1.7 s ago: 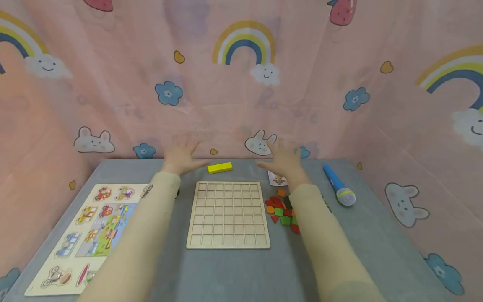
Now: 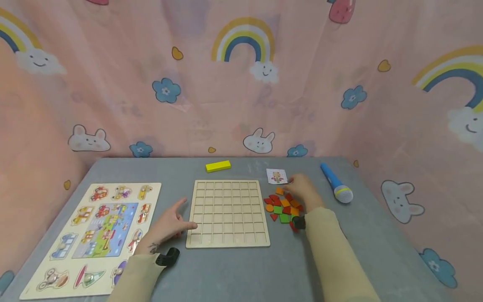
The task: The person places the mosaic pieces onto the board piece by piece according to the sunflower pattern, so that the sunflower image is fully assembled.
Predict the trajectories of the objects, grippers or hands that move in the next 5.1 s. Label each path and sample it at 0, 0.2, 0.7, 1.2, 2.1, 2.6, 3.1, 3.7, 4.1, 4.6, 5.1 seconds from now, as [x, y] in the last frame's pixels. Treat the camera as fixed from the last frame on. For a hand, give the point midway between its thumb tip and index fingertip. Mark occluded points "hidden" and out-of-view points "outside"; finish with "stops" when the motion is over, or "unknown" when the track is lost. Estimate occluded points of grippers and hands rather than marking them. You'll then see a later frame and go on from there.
orange square tile: [279, 191] [279, 191] [279, 191] [247, 182] [226, 192] stops
left hand: [200, 210] [202, 213] [204, 218] stops
right hand: [291, 185] [284, 189] [284, 192] [254, 179] [238, 192] [290, 189] [287, 187] [229, 188] [225, 191] stops

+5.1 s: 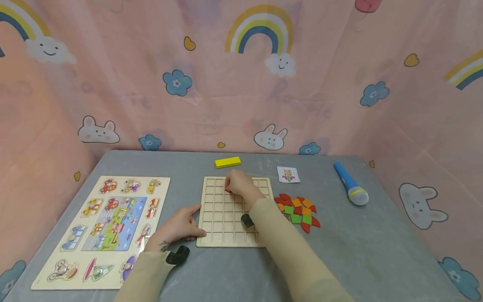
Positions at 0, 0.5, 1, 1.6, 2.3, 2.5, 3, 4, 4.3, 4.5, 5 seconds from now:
red triangle tile: [301, 199] hidden hidden [302, 201] [291, 187] [268, 186] [246, 189] stops
right hand: [235, 190] [256, 170] [305, 198] [309, 203] [294, 188] [275, 185] [253, 189] [273, 175] [298, 188] [290, 200] [285, 208]

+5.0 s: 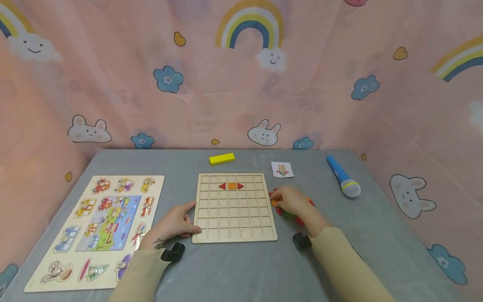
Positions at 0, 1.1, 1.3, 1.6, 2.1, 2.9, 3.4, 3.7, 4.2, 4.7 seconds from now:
orange round tile: [275, 202] [232, 194] stops
orange square tile: [305, 199] [305, 199] [305, 199] [305, 199] [304, 199] [247, 186] [224, 193] stops
right hand: [280, 202] [239, 192] [240, 192] [264, 182] [310, 196] [254, 186] [230, 191] [229, 191] [231, 187] [285, 175]

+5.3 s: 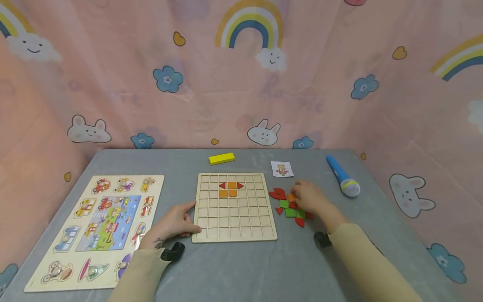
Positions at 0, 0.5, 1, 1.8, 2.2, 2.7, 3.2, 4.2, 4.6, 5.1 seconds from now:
orange square tile: [291, 197] [261, 186] [242, 194] stops
orange square tile: [302, 206] [302, 206] [302, 206] [302, 206] [302, 206] [301, 206] [268, 193] [232, 202] stops
right hand: [298, 197] [270, 186] [250, 191] [254, 181] [292, 183] [306, 205] [273, 192] [239, 199] [260, 184] [319, 203]

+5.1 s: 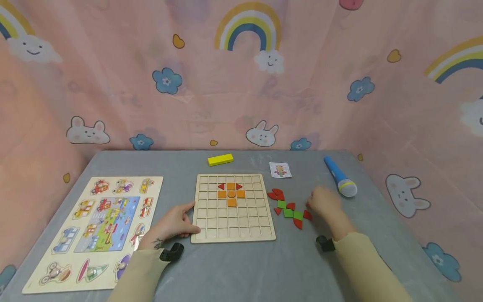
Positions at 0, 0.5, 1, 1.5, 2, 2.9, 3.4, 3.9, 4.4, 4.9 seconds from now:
red triangle tile: [308, 205] [294, 190] [246, 198] [242, 202] stops
red triangle tile: [277, 211] [277, 211] hidden hidden hidden [277, 210] [257, 197] [222, 200] stops
right hand: [316, 203] [300, 194] [254, 197] [248, 201] [250, 196] [282, 210] [264, 199] [230, 200] stops

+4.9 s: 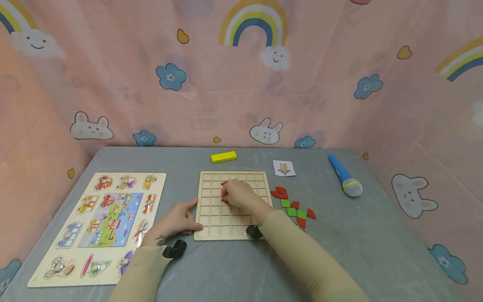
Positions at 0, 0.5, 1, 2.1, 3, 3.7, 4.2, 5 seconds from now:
green square tile: [291, 211] [291, 211] [290, 212] [242, 209] [235, 209] stops
green square tile: [285, 203] [285, 203] [285, 203] [285, 203] [285, 203] [265, 206] [249, 209] [235, 219]
right hand: [231, 197] [284, 178] [296, 210] [250, 204] [255, 200] [290, 201] [256, 204] [242, 217]

